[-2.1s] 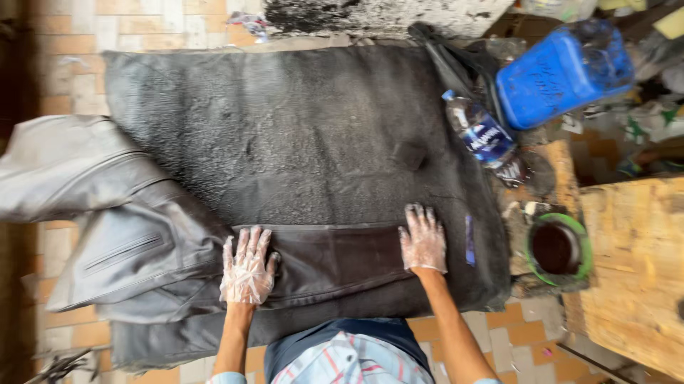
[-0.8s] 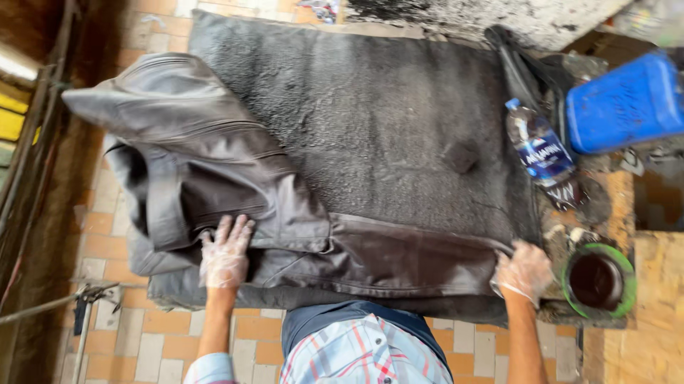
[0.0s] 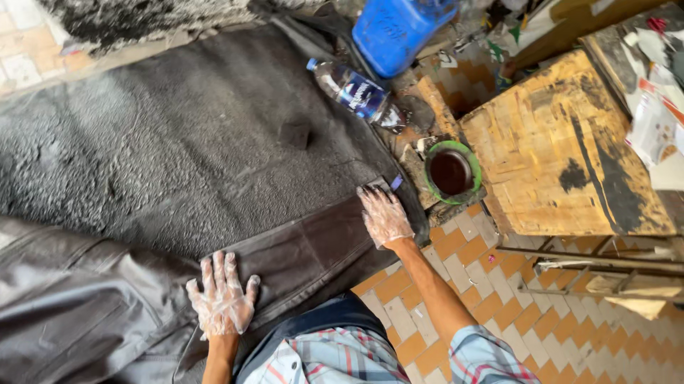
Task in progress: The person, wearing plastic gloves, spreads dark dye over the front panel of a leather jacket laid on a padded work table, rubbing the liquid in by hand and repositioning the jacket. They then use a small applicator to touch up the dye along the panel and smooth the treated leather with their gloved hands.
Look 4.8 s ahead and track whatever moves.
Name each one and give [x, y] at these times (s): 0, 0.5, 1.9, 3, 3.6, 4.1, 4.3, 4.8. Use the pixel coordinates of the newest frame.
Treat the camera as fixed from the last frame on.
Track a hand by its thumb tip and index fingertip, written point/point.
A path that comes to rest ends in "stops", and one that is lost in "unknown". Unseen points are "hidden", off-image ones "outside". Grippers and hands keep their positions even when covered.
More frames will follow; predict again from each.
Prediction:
dark brown leather jacket: [123, 309] [132, 288] [85, 324] [82, 316] [90, 317] [263, 263] [266, 261] [254, 268]
small dark sponge applicator: [294, 135] [294, 135] [294, 135] [294, 135] [333, 146] [394, 180] [432, 178] [446, 160]
blue pen-like tool: [397, 182] [394, 185] [389, 138] stops
left hand: [253, 280]/[226, 254] [257, 280]/[230, 255] [125, 376]/outside [236, 288]/[211, 264] [236, 286]/[214, 264] [239, 276]/[218, 255] [240, 274]/[216, 255] [235, 287]/[214, 265]
right hand: [367, 212]/[363, 190] [409, 177]/[406, 178] [305, 247]/[287, 233] [286, 172]/[284, 154] [322, 133]/[329, 125] [411, 187]/[403, 177] [446, 185]/[446, 171] [452, 155]/[449, 142]

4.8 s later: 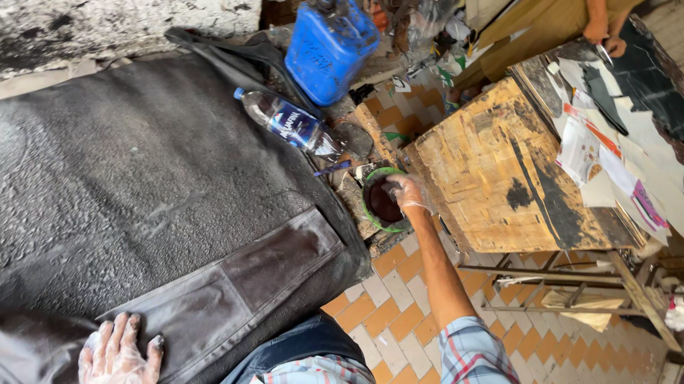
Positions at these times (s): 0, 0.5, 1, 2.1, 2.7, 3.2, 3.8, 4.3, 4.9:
dark brown leather jacket: [182, 315] outside outside [36, 374] [26, 379] [17, 371] [27, 377] [31, 371] [11, 368]
small dark sponge applicator: [391, 188] [307, 210] [322, 205] [314, 216] [329, 241] [329, 255] [271, 297] [253, 288] [272, 249]
right hand: [392, 184]/[388, 171] [306, 218]/[304, 202] [317, 214]/[307, 206] [312, 219]/[308, 218] [326, 243]/[324, 238] [327, 268]/[318, 258] [283, 302]/[271, 300] [261, 293]/[251, 293] [270, 257]/[267, 259]

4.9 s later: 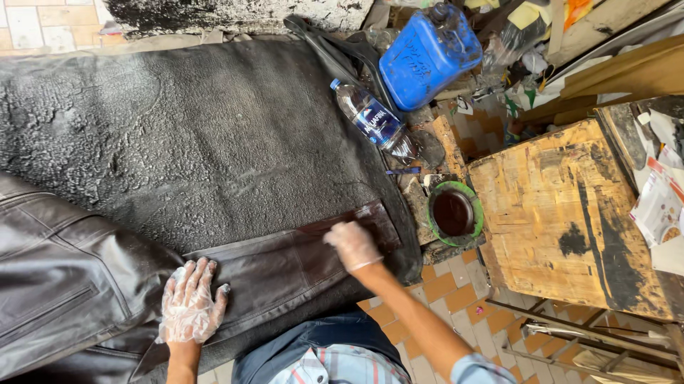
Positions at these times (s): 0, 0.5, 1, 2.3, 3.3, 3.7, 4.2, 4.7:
dark brown leather jacket: [118, 277] [102, 272] [248, 282] [94, 278] [67, 283] [56, 273] [36, 281] [61, 274]
small dark sponge applicator: [333, 235] [340, 224] [478, 211] [251, 317] [259, 316] [217, 332] [197, 341] [232, 325]
left hand: [223, 289]/[211, 264] [219, 289]/[209, 264] [220, 284]/[209, 263] [199, 348]/[199, 312] outside/[115, 352] [101, 378]/[104, 349] [98, 379]/[106, 347] [104, 383]/[110, 345]
right hand: [334, 242]/[330, 242] [337, 226]/[335, 229] [473, 214]/[476, 203] [256, 323]/[245, 321] [269, 320]/[253, 319] [223, 339]/[211, 338] [195, 349]/[180, 348] [235, 327]/[219, 327]

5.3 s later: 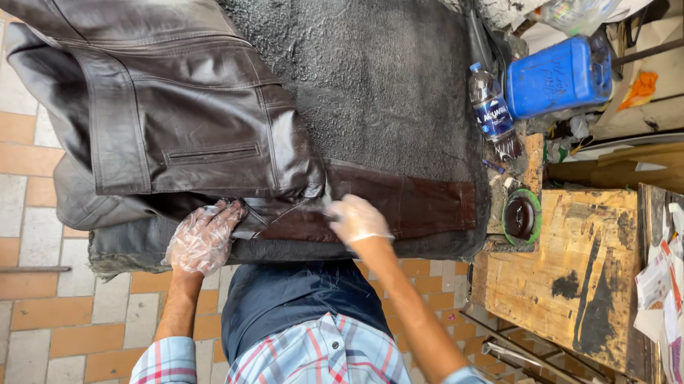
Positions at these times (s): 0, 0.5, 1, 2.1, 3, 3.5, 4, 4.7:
dark brown leather jacket: [224, 133] [237, 139] [240, 141] [234, 136] [233, 142] [240, 134] [227, 131] [208, 122]
small dark sponge applicator: [332, 213] [417, 224] [455, 244] [444, 210] [434, 196] [397, 182] [404, 179] [397, 171]
left hand: [225, 237]/[242, 208] [223, 234]/[241, 212] [221, 237]/[239, 214] [219, 237]/[236, 212] [216, 244]/[232, 214] [320, 177]/[332, 158] [298, 170]/[310, 155] [301, 169]/[313, 156]
right hand: [336, 226]/[332, 218] [414, 229]/[411, 219] [452, 244]/[448, 237] [440, 209]/[438, 201] [435, 196]/[430, 192] [400, 182]/[393, 182] [407, 178]/[399, 178] [399, 176]/[389, 169]

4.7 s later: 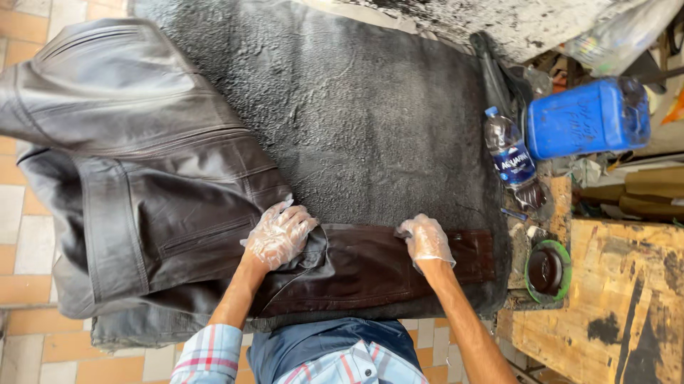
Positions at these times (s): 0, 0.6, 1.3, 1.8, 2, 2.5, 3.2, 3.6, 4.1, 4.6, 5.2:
dark brown leather jacket: [208, 197] [200, 200] [202, 199] [204, 195] [206, 195] [204, 195] [203, 192] [205, 195] [208, 198] [210, 209] [224, 209]
small dark sponge applicator: [406, 233] [323, 228] [330, 246] [341, 246] [330, 259] [335, 259] [310, 275] [299, 296] [282, 316] [337, 289] [341, 272]
left hand: [304, 236]/[315, 223] [304, 234]/[309, 221] [309, 229]/[306, 218] [284, 281]/[286, 247] [275, 252]/[272, 244] [269, 227]/[267, 227] [269, 212]/[269, 213] [270, 212]/[270, 213] [273, 215]/[265, 216] [276, 251]/[274, 236] [245, 279]/[261, 263]
right hand: [408, 238]/[398, 230] [328, 231]/[324, 221] [337, 245]/[329, 241] [341, 253]/[332, 243] [338, 264]/[329, 256] [340, 260]/[328, 256] [319, 276]/[306, 270] [303, 297]/[291, 293] [288, 320]/[273, 318] [330, 300]/[328, 287] [353, 278]/[347, 271]

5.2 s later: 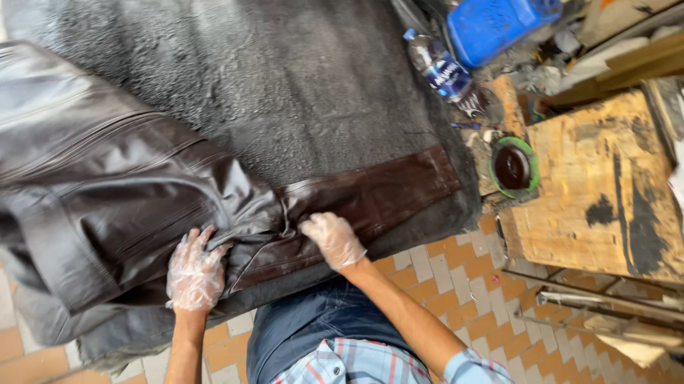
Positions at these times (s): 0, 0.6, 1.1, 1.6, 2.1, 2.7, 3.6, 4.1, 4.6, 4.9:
dark brown leather jacket: [171, 203] [195, 207] [205, 213] [204, 210] [177, 198] [162, 198] [163, 199] [163, 199] [156, 196] [161, 199]
small dark sponge applicator: [308, 226] [383, 212] [406, 190] [424, 168] [358, 187] [333, 178] [343, 192] [306, 222] [311, 237] [288, 242]
left hand: [218, 263]/[228, 244] [219, 261]/[227, 247] [213, 266]/[222, 249] [212, 267]/[221, 252] [218, 256]/[224, 248] [221, 255]/[226, 243] [219, 255]/[221, 246] [205, 242]/[211, 230] [206, 209]/[199, 206] [215, 199]/[201, 203]
right hand: [320, 228]/[313, 224] [388, 216]/[382, 206] [414, 194]/[408, 188] [427, 169]/[419, 168] [361, 188]/[354, 189] [334, 175]/[325, 177] [341, 193]/[334, 192] [305, 225]/[296, 222] [315, 244]/[306, 240] [289, 245]/[279, 242]

